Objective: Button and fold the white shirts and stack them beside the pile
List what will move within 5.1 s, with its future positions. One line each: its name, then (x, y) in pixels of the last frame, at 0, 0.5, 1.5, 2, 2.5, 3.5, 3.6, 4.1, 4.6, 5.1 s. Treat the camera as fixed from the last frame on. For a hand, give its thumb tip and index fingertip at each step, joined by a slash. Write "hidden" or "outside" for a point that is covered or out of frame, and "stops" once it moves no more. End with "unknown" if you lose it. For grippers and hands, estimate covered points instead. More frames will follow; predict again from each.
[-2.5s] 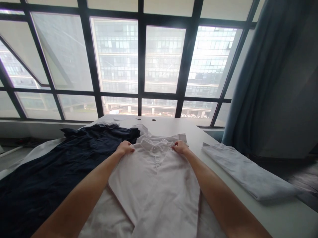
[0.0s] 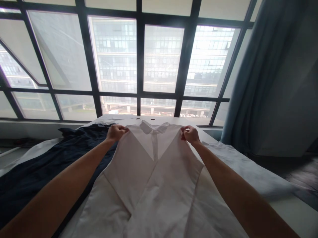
white long-sleeved shirt: (154, 195) (150, 176) (153, 180) (156, 191) (164, 196) (177, 202) (177, 204) (174, 215) (166, 216) (168, 219)
right hand: (181, 128)/(181, 129) (165, 137)/(168, 133) (173, 164)/(173, 155) (185, 180)/(187, 167) (203, 179)/(208, 176) (204, 185)/(211, 183) (208, 188)/(214, 185) (189, 191)/(190, 188) (160, 202)/(159, 185) (164, 201)/(161, 184)

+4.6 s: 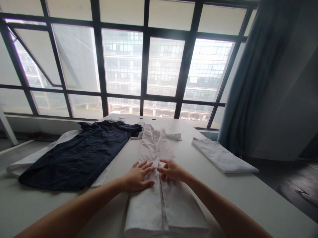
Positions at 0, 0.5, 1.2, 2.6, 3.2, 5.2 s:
white long-sleeved shirt: (160, 178) (161, 179) (159, 177) (155, 178) (152, 166) (152, 174)
left hand: (155, 185)/(157, 169) (160, 200)/(163, 178) outside/(176, 202) (160, 162)/(161, 160) (164, 142)/(165, 139) (144, 136)/(140, 136)
right hand: (157, 170)/(156, 162) (159, 170)/(158, 162) (159, 165)/(157, 163) (157, 171)/(155, 171) (154, 176)/(153, 170) (151, 176)/(147, 167)

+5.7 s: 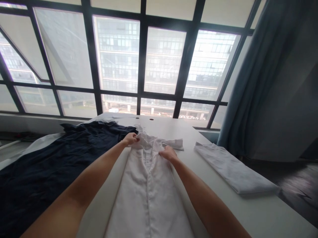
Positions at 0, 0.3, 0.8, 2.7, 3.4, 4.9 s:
white long-sleeved shirt: (148, 192) (146, 190) (147, 189) (150, 170) (149, 165) (146, 168)
left hand: (139, 140)/(138, 139) (137, 128)/(134, 127) (145, 149)/(145, 145) (133, 160)/(128, 170) unknown
right hand: (159, 153)/(162, 151) (160, 142)/(161, 144) (144, 162)/(147, 155) (167, 159)/(169, 165) (165, 154)/(166, 155) (150, 184)/(150, 169)

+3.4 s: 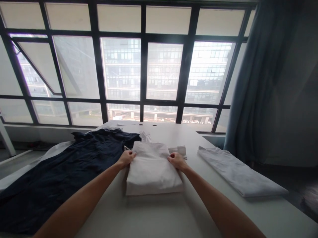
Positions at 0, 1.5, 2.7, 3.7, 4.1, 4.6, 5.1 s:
white long-sleeved shirt: (153, 169) (148, 179) (153, 203) (164, 223) (173, 221) (161, 204) (156, 200)
right hand: (168, 158)/(169, 158) (154, 186)/(153, 172) (160, 188)/(160, 173) (160, 181)/(159, 172) (182, 168)/(183, 163) (174, 167)/(173, 158) (169, 178)/(168, 168)

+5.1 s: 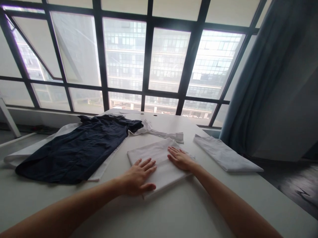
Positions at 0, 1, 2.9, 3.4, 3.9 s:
white long-sleeved shirt: (159, 164) (155, 165) (206, 139) (226, 153) (225, 152)
left hand: (156, 188)/(159, 169) (146, 166)/(144, 158) (141, 163)/(139, 154) (141, 162)/(140, 154) (115, 144)/(113, 143)
right hand: (168, 156)/(167, 149) (171, 151)/(175, 150) (203, 116)/(204, 120) (202, 141)/(204, 142) (170, 156)/(170, 153)

